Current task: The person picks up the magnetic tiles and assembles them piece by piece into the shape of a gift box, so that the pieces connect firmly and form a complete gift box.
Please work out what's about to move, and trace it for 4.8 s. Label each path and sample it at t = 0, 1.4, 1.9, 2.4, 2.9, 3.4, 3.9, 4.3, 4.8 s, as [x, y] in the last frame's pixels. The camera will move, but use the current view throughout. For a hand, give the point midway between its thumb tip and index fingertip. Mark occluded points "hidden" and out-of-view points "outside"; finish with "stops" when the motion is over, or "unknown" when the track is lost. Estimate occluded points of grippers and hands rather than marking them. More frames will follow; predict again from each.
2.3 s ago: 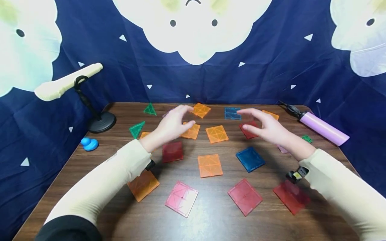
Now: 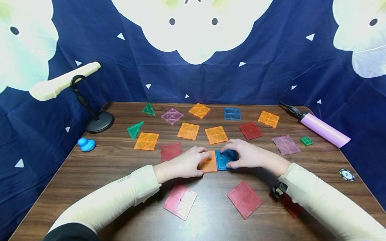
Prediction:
orange square magnetic tile: [216, 135] [221, 137] stops
orange square magnetic tile: [188, 131] [188, 131] [188, 131] [188, 131] [192, 132] [196, 134] [202, 138] stops
left hand: [203, 165] [203, 166] [203, 165] [203, 162] [186, 135] [189, 140] [195, 147] [198, 150] [202, 155]
right hand: [219, 158] [215, 140] unknown

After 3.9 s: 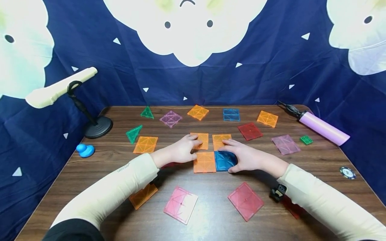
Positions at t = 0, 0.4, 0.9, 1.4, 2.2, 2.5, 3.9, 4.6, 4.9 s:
dark red square magnetic tile: [250, 131] [250, 131] [250, 131] [247, 132] [239, 141] stops
purple square magnetic tile: [286, 145] [286, 145] [286, 145] [286, 145] [286, 145] [286, 145] [275, 152] [263, 160] [255, 164]
left hand: [194, 149] [197, 152] [201, 158] [206, 163] stops

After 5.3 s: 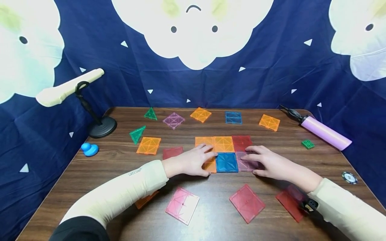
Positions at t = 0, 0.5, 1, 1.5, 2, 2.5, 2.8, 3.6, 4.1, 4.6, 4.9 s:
red square magnetic tile: [173, 152] [181, 155] [181, 162] [187, 164] [184, 160] [184, 160] [184, 160] [184, 160] [188, 159] stops
purple square magnetic tile: [174, 120] [174, 120] [174, 120] [174, 120] [174, 120] [176, 118] [181, 124] [185, 138] stops
left hand: [209, 164] [186, 153] [178, 164] [184, 166] [178, 132] [175, 128] [178, 135] [180, 151] [187, 156] stops
right hand: [243, 166] [234, 162] [231, 162] [231, 162] [231, 161] [229, 158] [229, 159] unknown

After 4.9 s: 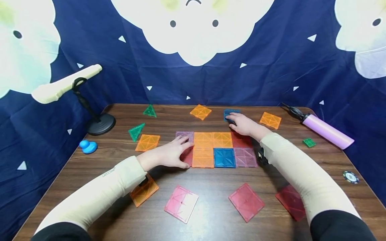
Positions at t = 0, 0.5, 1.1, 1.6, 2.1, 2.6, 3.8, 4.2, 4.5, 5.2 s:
blue square magnetic tile: [230, 115] [219, 123] [217, 126] [219, 125] [221, 124] stops
orange square magnetic tile: [201, 112] [201, 112] [201, 112] [201, 112] [200, 113] [199, 119] [203, 125] stops
right hand: [223, 121] [215, 130] [208, 127] [201, 124] [198, 124] [201, 128] [231, 152] [234, 156] stops

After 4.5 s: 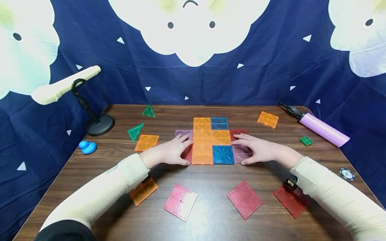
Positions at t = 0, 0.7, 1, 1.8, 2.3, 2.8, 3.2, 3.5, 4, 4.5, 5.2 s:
red square magnetic tile: [245, 199] [247, 200] [234, 192] [228, 176] [226, 175] [226, 175] [226, 175] [226, 175] [226, 175] [227, 175] [228, 167]
pinkish red square magnetic tile: [180, 202] [180, 202] [180, 202] [180, 202] [186, 203] [191, 193] [205, 178] [207, 176] [210, 179] [213, 180] hidden
left hand: [187, 153] [228, 214] [222, 206] [217, 187] [184, 203] [179, 196] [192, 182] [194, 183] [214, 176] [215, 175] [217, 168]

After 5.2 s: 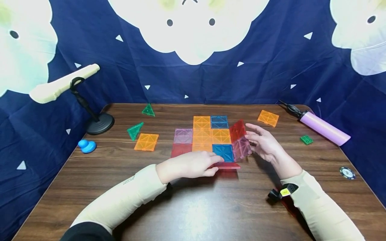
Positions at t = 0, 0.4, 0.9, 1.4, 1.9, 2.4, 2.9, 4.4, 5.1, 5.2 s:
orange square magnetic tile: [202, 148] [202, 148] [202, 148] [202, 148] [202, 148] [202, 148] [202, 148] [201, 145] [200, 135] [197, 135]
blue square magnetic tile: [223, 153] [223, 153] [223, 153] [223, 153] [223, 153] [223, 153] [223, 153] [220, 145] [211, 147] [206, 147]
orange square magnetic tile: [202, 136] [202, 136] [202, 136] [202, 136] [202, 136] [202, 136] [202, 136] [202, 136] [210, 130] [212, 131]
dark red square magnetic tile: [238, 131] [236, 130] [234, 129] [232, 127] [232, 128] [232, 128] [232, 128] [231, 127] [235, 143] [232, 147]
purple square magnetic tile: [242, 149] [240, 148] [237, 146] [236, 144] [236, 144] [236, 144] [236, 144] [236, 143] [220, 157] [213, 158]
red square magnetic tile: [181, 150] [181, 150] [181, 150] [181, 150] [182, 153] [181, 152] [185, 148] [191, 141] [190, 128] [192, 126]
purple square magnetic tile: [183, 136] [183, 136] [183, 136] [183, 136] [184, 135] [183, 135] [186, 130] [192, 126] [204, 119] [208, 119]
blue square magnetic tile: [220, 122] [220, 122] [220, 122] [220, 122] [220, 122] [220, 122] [220, 122] [219, 122] [234, 131] [236, 135]
orange square magnetic tile: [202, 122] [202, 122] [202, 122] [202, 122] [202, 122] [202, 122] [202, 122] [202, 122] [222, 123] [227, 125]
red square magnetic tile: [227, 166] [229, 161] [231, 158] [230, 157] [226, 157] [226, 157] [226, 157] [226, 157] [204, 159] [197, 156]
pinkish red square magnetic tile: hidden hidden hidden hidden [202, 157] [202, 157] [202, 157] [202, 157] [189, 144] [188, 141]
left hand: [217, 167] [216, 162] [218, 165] [217, 163] [174, 136] [166, 136] [174, 136] [186, 145] [178, 129] [178, 125]
right hand: [242, 129] [238, 130] [232, 132] [231, 132] [231, 133] [231, 133] [231, 133] [228, 118] [239, 134] [238, 139]

